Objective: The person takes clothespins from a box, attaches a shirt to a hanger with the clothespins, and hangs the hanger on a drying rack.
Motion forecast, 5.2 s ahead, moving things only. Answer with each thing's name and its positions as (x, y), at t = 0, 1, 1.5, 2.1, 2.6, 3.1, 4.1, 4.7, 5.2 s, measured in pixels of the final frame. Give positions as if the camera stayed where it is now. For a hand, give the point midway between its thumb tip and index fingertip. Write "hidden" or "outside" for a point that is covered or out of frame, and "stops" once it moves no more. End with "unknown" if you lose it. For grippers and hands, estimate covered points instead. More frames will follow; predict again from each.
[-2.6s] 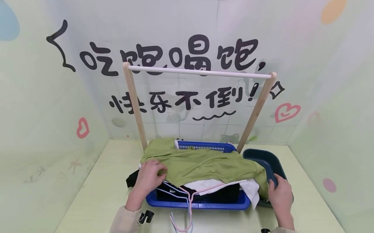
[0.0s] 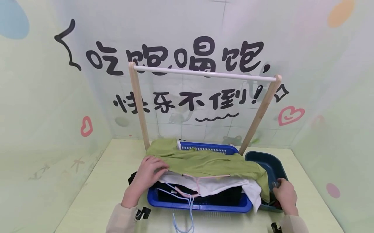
green T-shirt: (205, 164) (205, 161) (204, 160) (201, 160) (213, 161) (213, 161) (209, 160) (210, 160) (193, 160)
pink hanger: (197, 181) (200, 150) (199, 148) (199, 147) (200, 144) stops
gray clothespin: (276, 184) (265, 164) (237, 159) (204, 157) (184, 154) (178, 148) (173, 150) stops
left hand: (163, 169) (165, 157) stops
right hand: (272, 184) (258, 163) (229, 159) (197, 156) (177, 153) (170, 145) (166, 149) (169, 146) (188, 152)

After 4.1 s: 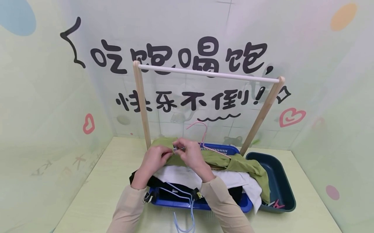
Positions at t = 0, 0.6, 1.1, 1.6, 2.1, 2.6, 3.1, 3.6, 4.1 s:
green T-shirt: (210, 160) (212, 160) (195, 159) (207, 160) stops
right hand: (168, 147) (172, 145) (191, 151) (214, 160) (246, 170) (265, 180) (269, 193) (267, 197) (265, 195)

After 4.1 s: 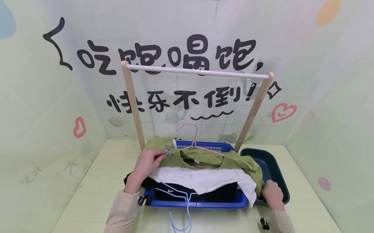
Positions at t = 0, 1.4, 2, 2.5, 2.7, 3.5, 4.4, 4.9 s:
gray clothespin: hidden (264, 165) (241, 155) (234, 156) stops
right hand: (260, 190) (258, 164) (238, 152) (231, 154) (231, 154) (228, 156) (251, 159) (244, 163)

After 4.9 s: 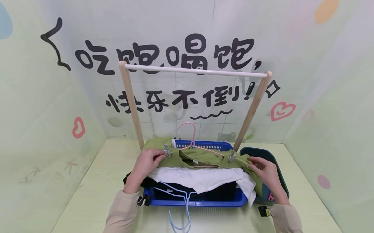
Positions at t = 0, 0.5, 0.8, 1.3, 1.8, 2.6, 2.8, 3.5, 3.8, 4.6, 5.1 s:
green T-shirt: (199, 159) (199, 158) (199, 159) (201, 154) (210, 148) (220, 136) (221, 136) (222, 139) stops
pink hanger: (192, 144) (193, 144) (192, 144) (193, 134) (202, 114) (223, 87) (224, 87) (222, 98) stops
gray clothespin: (167, 151) (167, 151) (167, 151) (166, 141) (173, 121) (192, 91) (193, 91) (194, 99) (194, 100) (198, 97) (198, 97)
gray clothespin: (231, 156) (232, 156) (232, 156) (238, 145) (249, 133) (268, 115) (268, 115) (264, 123) (262, 125) (260, 128) (260, 129)
left hand: (160, 156) (160, 156) (160, 156) (159, 146) (166, 127) (184, 97) (186, 97) (186, 105) (186, 106) (180, 106) (160, 135)
right hand: (243, 162) (237, 163) (238, 162) (244, 152) (257, 142) (275, 126) (274, 126) (271, 133) (268, 135) (270, 138) (272, 160)

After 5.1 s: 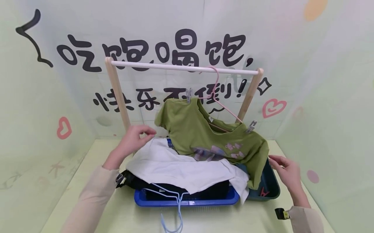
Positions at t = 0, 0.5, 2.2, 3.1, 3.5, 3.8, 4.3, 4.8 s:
red clothespin: (264, 193) (264, 193) hidden (266, 180) (271, 176) (271, 173) (253, 169) (215, 165)
white shirt: (189, 173) (189, 173) (190, 172) (190, 163) (191, 160) stops
light blue hanger: (179, 197) (179, 197) (179, 195) (184, 161) (183, 152) (183, 150) (182, 148) (182, 146)
left hand: (150, 135) (139, 168) (139, 177) (140, 163) (140, 160) (140, 159) stops
right hand: (264, 158) (255, 176) (254, 185) (261, 180) (265, 175) (264, 171) (245, 167) (208, 163)

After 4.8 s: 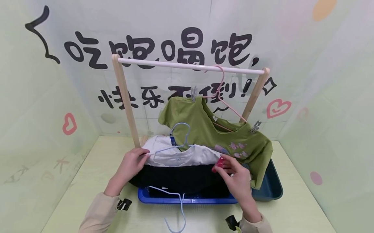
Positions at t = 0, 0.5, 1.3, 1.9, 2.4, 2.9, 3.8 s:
red clothespin: (220, 164) (192, 159) (168, 151) (156, 146) (151, 145) (150, 149) (150, 150)
white shirt: (193, 156) (186, 156) (202, 155) (198, 155) (197, 155) (197, 156) (201, 156)
right hand: (212, 162) (185, 158) (161, 150) (148, 146) (144, 145) (144, 149) (161, 155)

